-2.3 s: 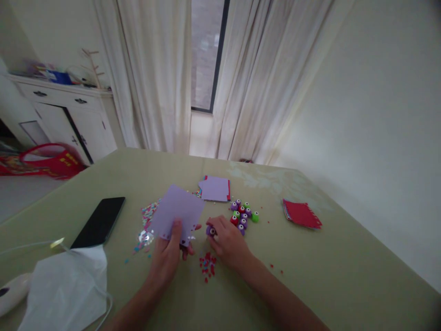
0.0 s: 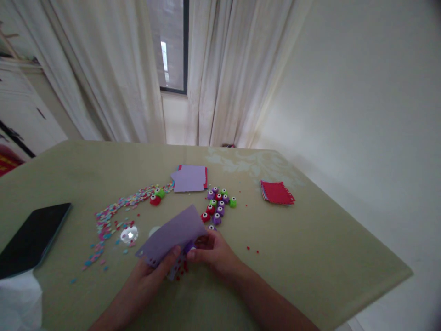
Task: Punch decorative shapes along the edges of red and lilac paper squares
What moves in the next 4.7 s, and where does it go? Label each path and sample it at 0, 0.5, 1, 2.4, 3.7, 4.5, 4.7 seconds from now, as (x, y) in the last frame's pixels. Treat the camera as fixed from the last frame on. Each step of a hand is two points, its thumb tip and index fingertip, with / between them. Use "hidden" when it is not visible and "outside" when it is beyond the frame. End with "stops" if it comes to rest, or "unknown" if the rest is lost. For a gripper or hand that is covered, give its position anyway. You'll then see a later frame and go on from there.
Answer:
lilac paper square with punched edges: (172, 236) (172, 232) (173, 232) (162, 229) (152, 221) (153, 229) (153, 229)
purple craft punch: (189, 246) (189, 247) hidden hidden hidden (195, 221) (195, 221)
red craft punch: (155, 200) (155, 200) (155, 200) (155, 200) hidden (189, 234) (188, 234)
left hand: (176, 246)/(177, 243) (178, 243)/(181, 240) (178, 241)/(180, 239) (169, 237)/(166, 245) (157, 232)/(160, 256) (172, 237)/(168, 246) (174, 239)/(171, 249)
right hand: (186, 260)/(184, 237) (187, 256)/(183, 248) (187, 249)/(186, 253) (185, 251)/(188, 248) (163, 226)/(160, 224) (188, 240)/(194, 231) (186, 240)/(192, 231)

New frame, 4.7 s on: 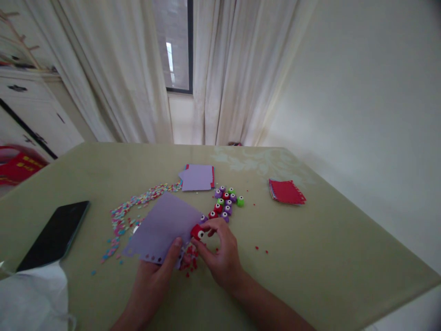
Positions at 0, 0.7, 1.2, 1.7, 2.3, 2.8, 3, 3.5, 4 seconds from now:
lilac paper square with punched edges: (164, 227) (168, 230) (170, 232) (175, 234) (173, 224) (173, 221) (178, 224) (181, 226) (181, 226)
red craft punch: (197, 233) (197, 235) (197, 233) (198, 236) (204, 238) (197, 237) (195, 242) (196, 242) (195, 247)
right hand: (195, 239)/(201, 230) (193, 241)/(200, 231) (196, 237)/(201, 233) (195, 236)/(199, 232) (195, 239)/(196, 243) (193, 240)/(193, 240) (192, 245)/(191, 247) (192, 245)/(193, 246) (188, 254)/(189, 250)

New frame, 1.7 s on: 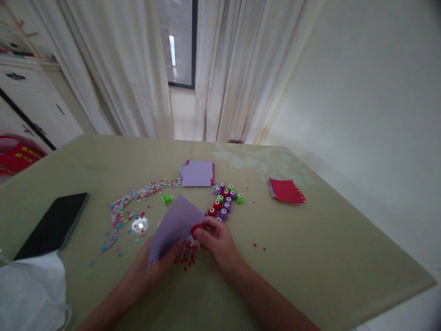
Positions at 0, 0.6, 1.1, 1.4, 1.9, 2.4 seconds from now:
lilac paper square with punched edges: (174, 228) (172, 219) (172, 215) (177, 218) (179, 220) (180, 220)
red craft punch: (196, 231) (203, 233) (196, 232) (193, 237) (195, 236) (193, 241)
left hand: (183, 238)/(183, 237) (178, 233)/(171, 256) (176, 228)/(173, 248) (180, 231)/(175, 248) (182, 233)/(181, 243) (182, 232)/(180, 246)
right hand: (193, 231)/(197, 227) (193, 234)/(194, 238) (192, 235)/(192, 235) (191, 240)/(190, 242) (191, 239)/(191, 241) (186, 248)/(187, 245)

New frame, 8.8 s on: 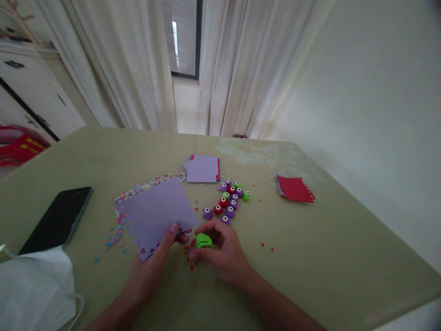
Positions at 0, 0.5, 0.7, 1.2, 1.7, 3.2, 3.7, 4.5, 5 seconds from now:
lilac paper square with punched edges: (157, 215) (157, 215) (158, 214) (159, 214) (160, 214) (174, 221) (174, 220) (178, 220) (181, 219)
green craft punch: (203, 241) (195, 254) (200, 252) (204, 229) (214, 228) (202, 240) stops
right hand: (187, 260)/(199, 235) (177, 274)/(189, 248) (181, 271)/(192, 246) (198, 236)/(202, 224) (201, 230)/(210, 223) (190, 252)/(195, 249) (194, 246)/(191, 238) (196, 237)/(198, 245) (196, 238)/(197, 245)

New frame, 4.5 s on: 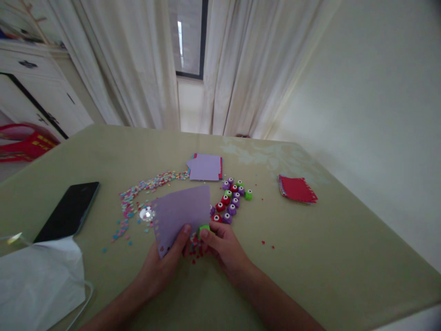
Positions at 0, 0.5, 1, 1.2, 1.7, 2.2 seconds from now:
lilac paper square with punched edges: (182, 215) (184, 214) (186, 216) (182, 213) (174, 207) (168, 200)
green craft punch: (204, 231) (205, 232) (205, 234) (206, 232) (229, 218) (244, 209)
left hand: (190, 224)/(181, 251) (193, 225)/(182, 252) (194, 226)/(182, 252) (190, 223)/(180, 250) (182, 216)/(178, 247) (180, 212)/(173, 232)
right hand: (199, 231)/(200, 239) (199, 232)/(200, 240) (197, 236)/(194, 240) (197, 236)/(195, 242) (237, 201)/(237, 204) (241, 197)/(243, 194)

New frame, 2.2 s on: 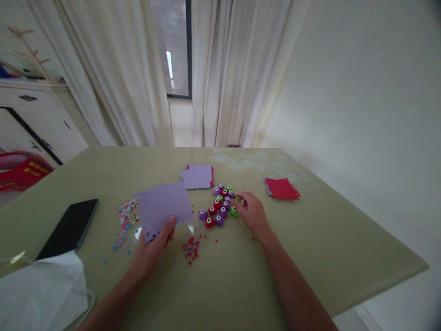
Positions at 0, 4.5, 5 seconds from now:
lilac paper square with punched edges: (163, 208) (62, 199) (71, 207)
left hand: (175, 217)/(169, 237) (107, 207)/(99, 220) (113, 211)/(114, 230)
right hand: (230, 200)/(233, 198) (196, 254)/(187, 229) (161, 281)/(170, 235)

